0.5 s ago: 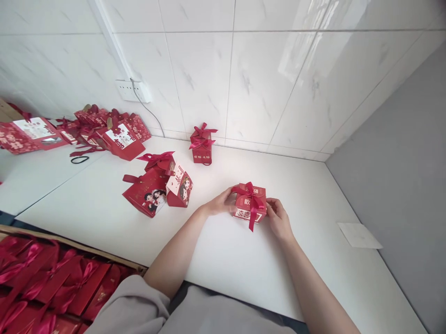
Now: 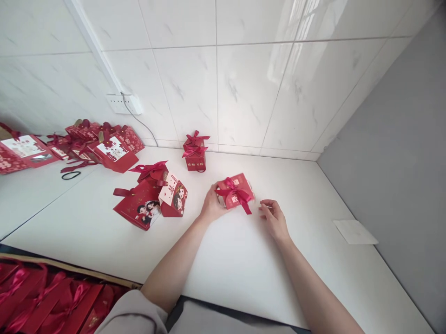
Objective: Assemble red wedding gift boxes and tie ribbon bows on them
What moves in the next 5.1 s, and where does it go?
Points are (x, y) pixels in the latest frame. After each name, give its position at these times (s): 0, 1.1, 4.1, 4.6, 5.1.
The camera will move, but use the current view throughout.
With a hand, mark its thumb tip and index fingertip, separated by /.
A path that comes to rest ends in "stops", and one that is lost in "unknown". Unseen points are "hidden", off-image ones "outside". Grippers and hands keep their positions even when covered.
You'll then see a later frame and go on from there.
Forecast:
red cube gift box with bow and rope handles: (236, 192) (219, 177) hidden (243, 195) (244, 193)
left hand: (234, 205)/(223, 182) (227, 187)/(209, 176) unknown
right hand: (263, 203)/(262, 202) (263, 201)/(262, 200) (254, 163)/(249, 167) (254, 177)/(248, 182) (247, 179)/(242, 187)

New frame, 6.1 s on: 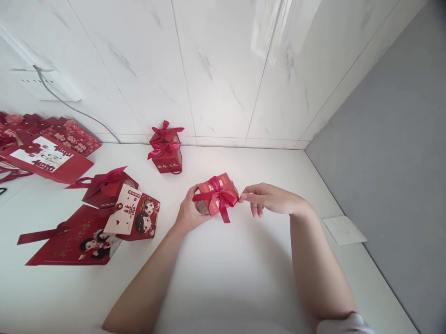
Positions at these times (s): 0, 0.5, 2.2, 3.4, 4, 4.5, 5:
red cube gift box with bow and rope handles: (217, 195) (209, 190) (214, 189) (225, 177) (230, 174) (231, 175) (215, 170)
left hand: (216, 212)/(202, 186) (210, 204)/(191, 181) (214, 204)/(205, 183) (206, 183)/(209, 172) (224, 190)/(223, 173) (225, 189)/(216, 173) (200, 178)/(209, 170)
right hand: (242, 195)/(244, 207) (230, 195)/(232, 205) (233, 191)/(225, 178) (234, 192)/(246, 173) (237, 188)/(245, 174) (233, 190)/(249, 172) (242, 190)/(239, 186)

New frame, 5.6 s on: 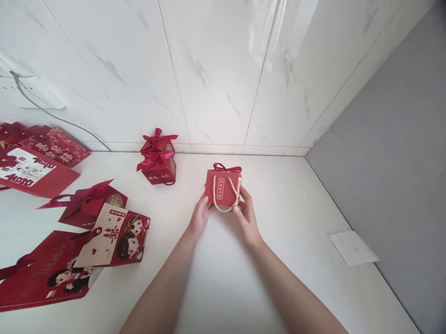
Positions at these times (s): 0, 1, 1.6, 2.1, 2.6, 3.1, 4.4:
red cube gift box with bow and rope handles: (223, 187) (208, 182) (209, 182) (215, 182) (225, 197) (215, 199) (217, 207)
left hand: (208, 196)/(216, 187) (188, 190)/(210, 188) (192, 192)/(214, 195) (206, 195)/(215, 193) (218, 221)/(222, 198) (196, 195)/(194, 184) (207, 194)/(209, 192)
right hand: (234, 207)/(240, 187) (236, 206)/(233, 203) (239, 200)/(236, 202) (238, 201)/(235, 201) (247, 199)/(248, 187) (249, 200)/(244, 193) (210, 260)/(198, 229)

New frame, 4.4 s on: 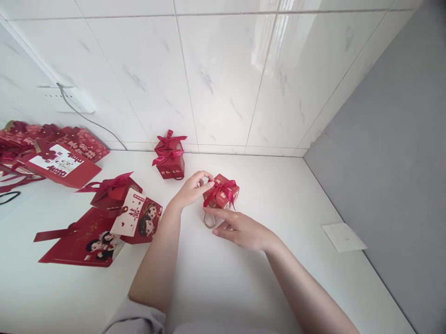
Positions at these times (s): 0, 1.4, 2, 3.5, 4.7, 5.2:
red cube gift box with bow and rope handles: (221, 194) (221, 199) (218, 198) (219, 210) (223, 215) (224, 215)
left hand: (213, 182)/(214, 181) (215, 188)/(205, 195) (215, 187)/(202, 195) (223, 213)/(212, 203) (220, 221)/(210, 214) (219, 219)/(209, 215)
right hand: (215, 231)/(205, 209) (231, 220)/(233, 237) (223, 227)/(212, 220) (231, 232)/(227, 241) (236, 204)/(238, 215) (236, 200)/(239, 213)

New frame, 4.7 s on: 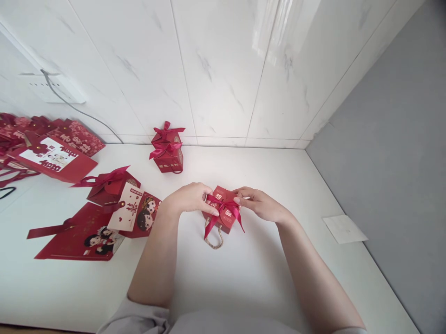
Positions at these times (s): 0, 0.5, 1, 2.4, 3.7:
left hand: (219, 216)/(210, 209) (219, 214)/(208, 209) (228, 205)/(224, 204) (210, 195)/(209, 196) (238, 217)/(221, 179)
right hand: (236, 198)/(238, 209) (236, 194)/(239, 207) (235, 186)/(234, 204) unknown

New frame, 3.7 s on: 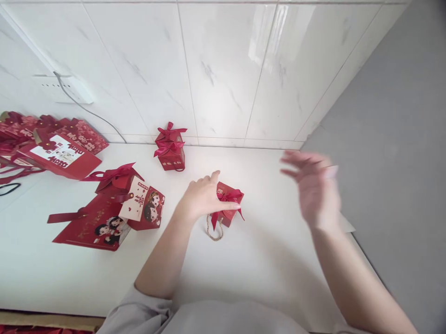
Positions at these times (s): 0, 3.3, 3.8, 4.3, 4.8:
red cube gift box with bow and rope handles: (226, 204) outside hidden hidden hidden
left hand: (237, 206)/(222, 174) outside unknown
right hand: (307, 172)/(287, 163) (268, 216)/(268, 208) (266, 216)/(267, 208) (264, 216)/(264, 207) (261, 214)/(261, 204)

